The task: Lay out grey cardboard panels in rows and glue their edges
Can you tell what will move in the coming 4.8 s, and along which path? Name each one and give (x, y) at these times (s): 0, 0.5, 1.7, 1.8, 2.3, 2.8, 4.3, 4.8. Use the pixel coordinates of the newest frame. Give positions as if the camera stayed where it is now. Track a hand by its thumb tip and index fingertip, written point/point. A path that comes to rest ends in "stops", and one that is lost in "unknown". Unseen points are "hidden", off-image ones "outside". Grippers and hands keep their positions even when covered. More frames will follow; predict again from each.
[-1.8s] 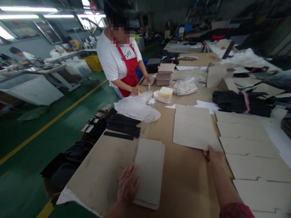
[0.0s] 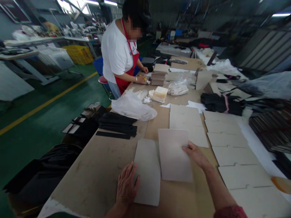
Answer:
grey cardboard panel: (175, 155) (188, 143) (192, 151) stops
grey cardboard panel: (147, 171) (147, 171) (148, 172) (148, 172) (148, 172) hidden (193, 169) (194, 178)
right hand: (181, 149)/(178, 145) (185, 139)/(182, 138) (157, 150)/(157, 146) (156, 150)/(157, 147) (159, 149)/(160, 144) unknown

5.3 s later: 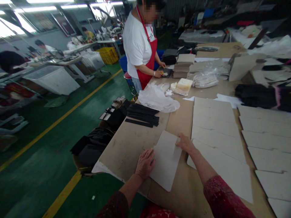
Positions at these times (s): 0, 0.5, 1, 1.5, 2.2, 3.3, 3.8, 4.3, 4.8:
grey cardboard panel: (165, 160) (157, 177) (156, 175) (157, 174) (153, 176) (212, 182) (211, 182) (219, 182) (219, 182)
grey cardboard panel: hidden hidden hidden hidden hidden (147, 183) (146, 180) (161, 185) (216, 217)
left hand: (153, 160)/(156, 152) (138, 180)/(129, 170) (139, 191)/(131, 181) (140, 191)/(132, 180) (138, 183)/(132, 176) (129, 186)/(129, 185) (130, 184)/(129, 178) (147, 189)/(147, 179) (183, 196)/(185, 185)
right hand: (178, 144)/(178, 138) (182, 183)/(183, 174) (182, 187)/(180, 179) (184, 192)/(181, 180) (178, 180)/(177, 187) (248, 208)/(243, 206) (242, 209)/(249, 209) (199, 210)/(198, 181) outside

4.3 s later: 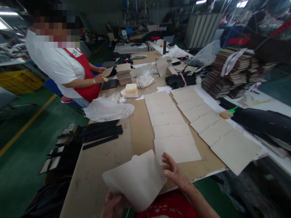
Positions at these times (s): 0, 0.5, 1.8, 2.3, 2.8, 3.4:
grey cardboard panel: (135, 180) (179, 170) (176, 155) stops
left hand: (125, 194)/(125, 187) (159, 173)/(159, 164) unknown
right hand: (166, 172)/(164, 154) (194, 164)/(191, 162) (206, 155)/(205, 148) outside unknown

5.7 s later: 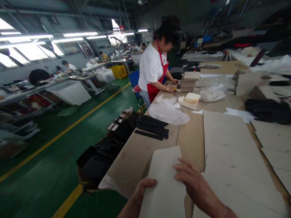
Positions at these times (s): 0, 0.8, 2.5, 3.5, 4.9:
grey cardboard panel: (164, 183) (149, 167) (172, 134) (168, 129) (168, 129)
grey cardboard panel: hidden hidden (139, 161) (155, 146) (160, 139)
grey cardboard panel: hidden hidden hidden (135, 167) (138, 154)
left hand: (155, 181)/(162, 176) (144, 164)/(144, 160) (132, 166)/(131, 166) (127, 169)/(130, 169) (126, 166)/(131, 166)
right hand: (181, 179)/(176, 180) (162, 160)/(164, 162) (173, 127)/(173, 126) (166, 141)/(168, 144) (156, 154)/(156, 158)

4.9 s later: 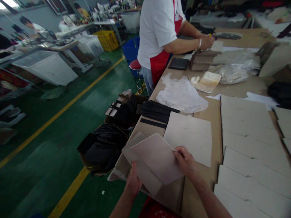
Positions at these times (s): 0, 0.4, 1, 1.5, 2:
grey cardboard panel: (159, 159) (184, 166) (187, 160) stops
grey cardboard panel: (141, 168) (121, 179) (151, 169) (173, 189) (172, 188)
left hand: (136, 161)/(141, 159) (112, 179)/(114, 174) (143, 167)/(144, 163) (151, 180)/(150, 178) (151, 180)/(149, 168)
right hand: (175, 152)/(174, 155) (186, 149)/(184, 152) (176, 171)/(171, 166) (193, 183)/(188, 176) (193, 185)/(194, 179)

